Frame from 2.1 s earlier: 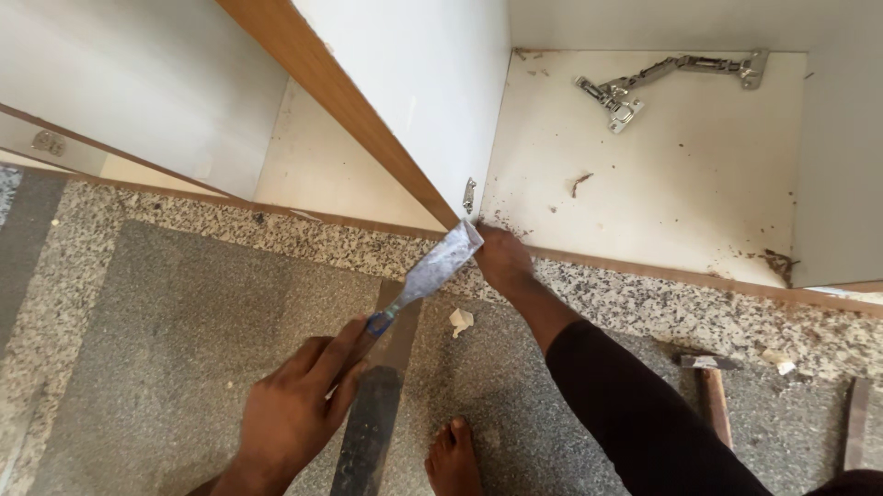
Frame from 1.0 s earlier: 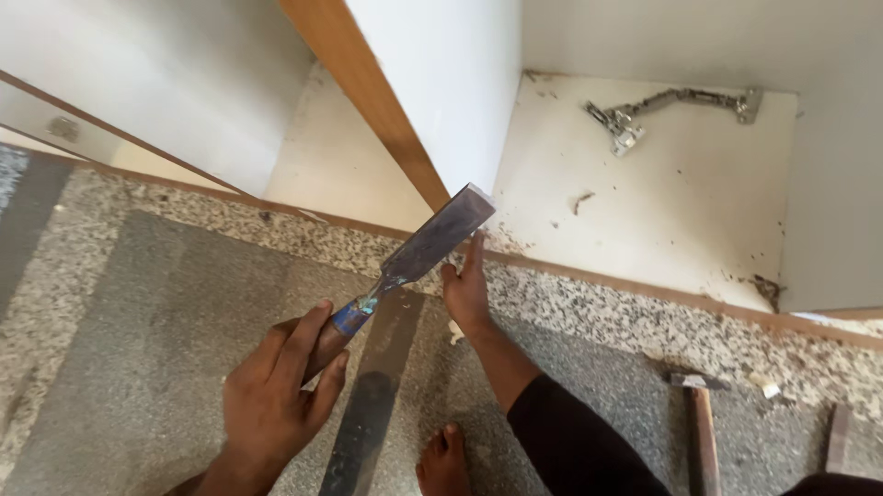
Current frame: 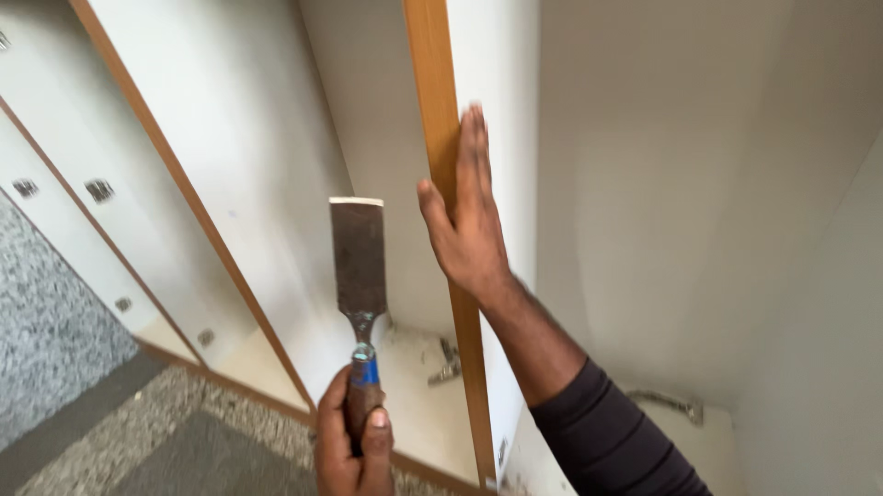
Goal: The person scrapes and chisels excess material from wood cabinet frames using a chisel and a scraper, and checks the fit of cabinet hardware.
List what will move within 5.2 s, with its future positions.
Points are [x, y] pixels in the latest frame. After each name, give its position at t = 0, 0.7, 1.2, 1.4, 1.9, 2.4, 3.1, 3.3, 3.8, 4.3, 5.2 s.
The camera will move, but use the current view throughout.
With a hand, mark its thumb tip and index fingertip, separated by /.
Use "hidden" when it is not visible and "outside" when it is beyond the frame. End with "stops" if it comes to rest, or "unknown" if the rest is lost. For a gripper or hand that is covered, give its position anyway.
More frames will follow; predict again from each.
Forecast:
wide wood chisel with blue-banded handle: [362, 322] [408, 159] [393, 100] [397, 108] [372, 156] [386, 177] [401, 189] [412, 191] [411, 192] [407, 200] [420, 128]
left hand: [376, 411]/[351, 373] [431, 244]/[391, 187] [412, 149]/[408, 117] [418, 118]/[421, 109] [390, 170]/[397, 158] [403, 192]/[408, 180] [421, 211]/[421, 197] [431, 210]/[435, 199] [428, 211]/[428, 196] [422, 219]/[422, 205] [431, 150]/[424, 117]
right hand: [425, 181]/[472, 113] [422, 79]/outside [451, 62]/outside [465, 125]/[466, 63] outside outside outside outside outside outside [556, 145]/[549, 145]

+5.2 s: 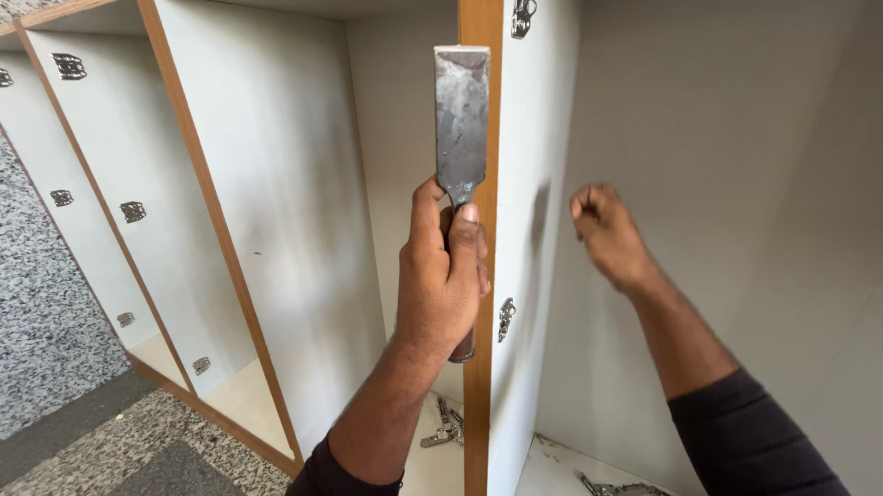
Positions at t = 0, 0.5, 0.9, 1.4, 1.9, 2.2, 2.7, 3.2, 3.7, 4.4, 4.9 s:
wide wood chisel with blue-banded handle: [459, 193] [462, 186] [483, 190] [515, 217] [512, 220] [516, 206] [523, 186] [526, 163] [529, 119] [524, 101] [536, 83]
left hand: [468, 215]/[464, 183] [476, 197]/[481, 203] [500, 195]/[486, 202] [515, 162]/[501, 192] [507, 154]/[497, 186] [514, 139]/[501, 172] [523, 108]/[511, 143] [519, 79]/[510, 119] [521, 43]/[507, 86] [520, 13]/[504, 63] outside/[524, 30]
right hand: [584, 216]/[578, 216] [608, 270]/[597, 276] [543, 287]/[554, 264] [503, 314]/[534, 249] [525, 299]/[524, 256] [528, 288]/[529, 247] [537, 265]/[536, 221] [541, 241]/[538, 194] [548, 215]/[545, 172] [540, 194]/[537, 150] [544, 172]/[545, 128]

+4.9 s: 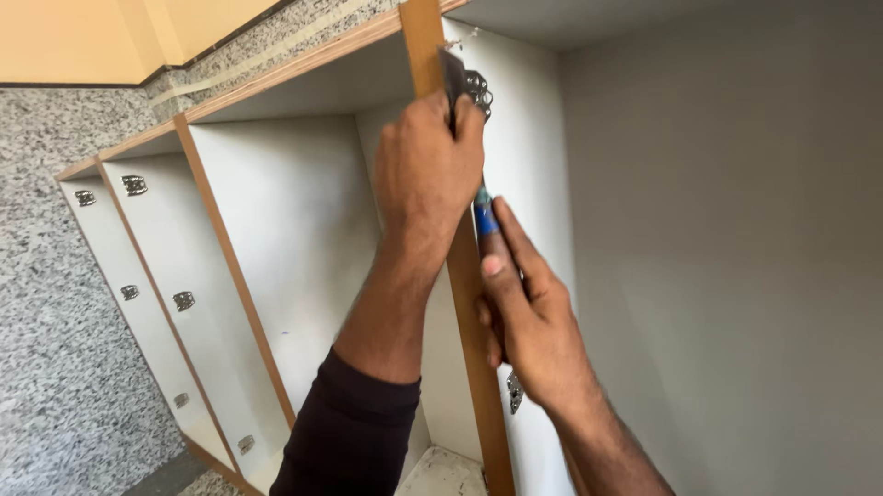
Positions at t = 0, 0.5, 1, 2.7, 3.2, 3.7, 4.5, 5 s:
wide wood chisel with blue-banded handle: [477, 179] [466, 161] [463, 159] [487, 204] [495, 190] [504, 176] [520, 223] [549, 246]
left hand: [462, 102]/[462, 135] [456, 87]/[461, 123] [452, 65]/[456, 108] unknown
right hand: [489, 259]/[497, 212] [484, 251]/[494, 202] [476, 238]/[486, 189] [491, 224]/[497, 180] [508, 222]/[502, 250] [515, 229]/[525, 183] [542, 291]/[546, 247] [565, 321]/[574, 274]

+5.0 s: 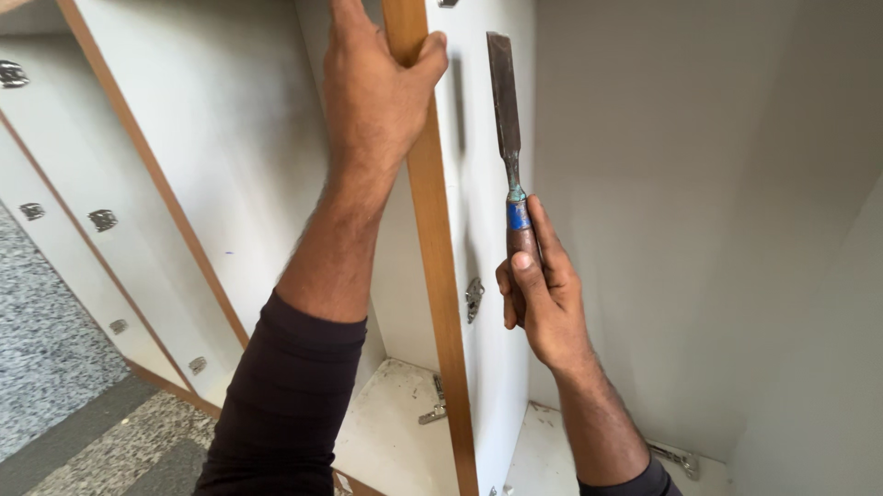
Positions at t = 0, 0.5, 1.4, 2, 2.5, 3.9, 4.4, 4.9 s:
wide wood chisel with blue-banded handle: [512, 171] [687, 174] outside outside outside outside outside outside
left hand: [437, 36]/outside [709, 249]/[685, 175] outside outside [835, 265]/outside outside outside outside
right hand: [525, 251]/[535, 202] [666, 281]/[705, 227] unknown

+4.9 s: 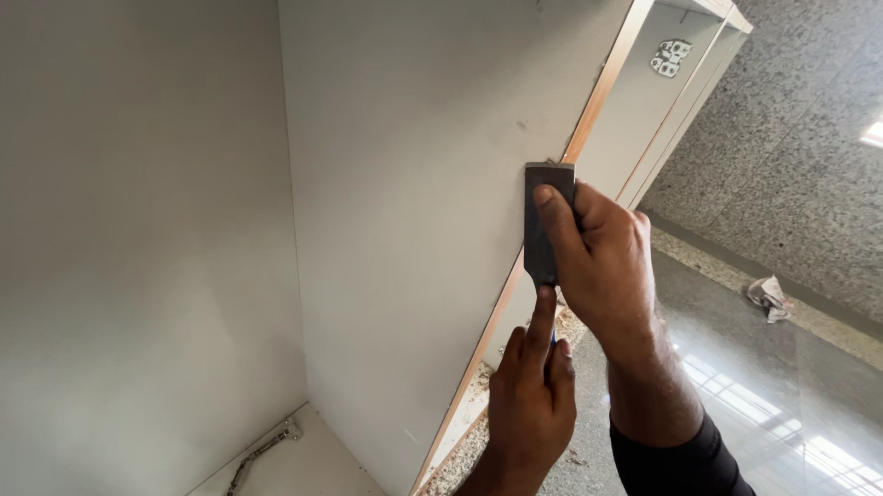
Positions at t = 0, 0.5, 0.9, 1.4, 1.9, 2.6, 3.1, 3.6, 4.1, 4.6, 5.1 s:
wide wood chisel with blue-banded handle: [545, 284] [559, 294] [559, 274] [563, 288] [558, 274] [570, 266] [570, 239] [588, 236] [572, 189] [601, 206] [608, 176]
left hand: [563, 353]/[540, 294] [575, 356]/[550, 295] [576, 356]/[551, 291] [580, 356]/[554, 288] [589, 343]/[562, 274] [592, 335]/[567, 266] [599, 318]/[570, 246] [607, 305]/[575, 232] [613, 283]/[573, 207] [628, 277]/[592, 202] [634, 263]/[598, 186]
right hand: [547, 197]/[542, 234] [546, 192]/[544, 231] [555, 184]/[549, 221] [554, 182]/[549, 217] [563, 166]/[560, 206] [579, 161]/[577, 209] [582, 148]/[586, 208] [588, 129]/[582, 184] [584, 98]/[592, 164] [601, 81]/[597, 146] [613, 69]/[615, 132]

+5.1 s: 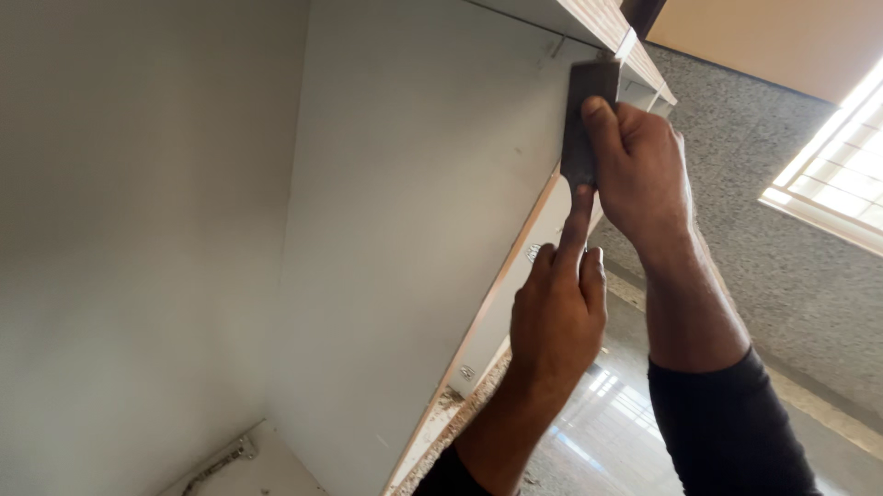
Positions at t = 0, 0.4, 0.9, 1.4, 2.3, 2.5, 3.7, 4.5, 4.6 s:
wide wood chisel with blue-banded handle: [582, 185] [588, 184] [542, 203] [483, 252] [542, 259] [558, 235] [572, 231] [405, 384] [380, 422]
left hand: [598, 254]/[575, 191] [605, 250]/[585, 186] [558, 269]/[538, 209] [498, 316]/[474, 261] [531, 326]/[529, 268] [546, 302]/[541, 243] [561, 295]/[535, 227] [417, 434]/[401, 397] [396, 469]/[383, 434]
right hand: [592, 103]/[589, 153] [604, 96]/[595, 152] [640, 109]/[616, 134] [618, 183]/[582, 125] [587, 187]/[573, 218] [603, 160]/[588, 190] [670, 125]/[657, 144] [547, 354]/[535, 295] [507, 397]/[490, 339]

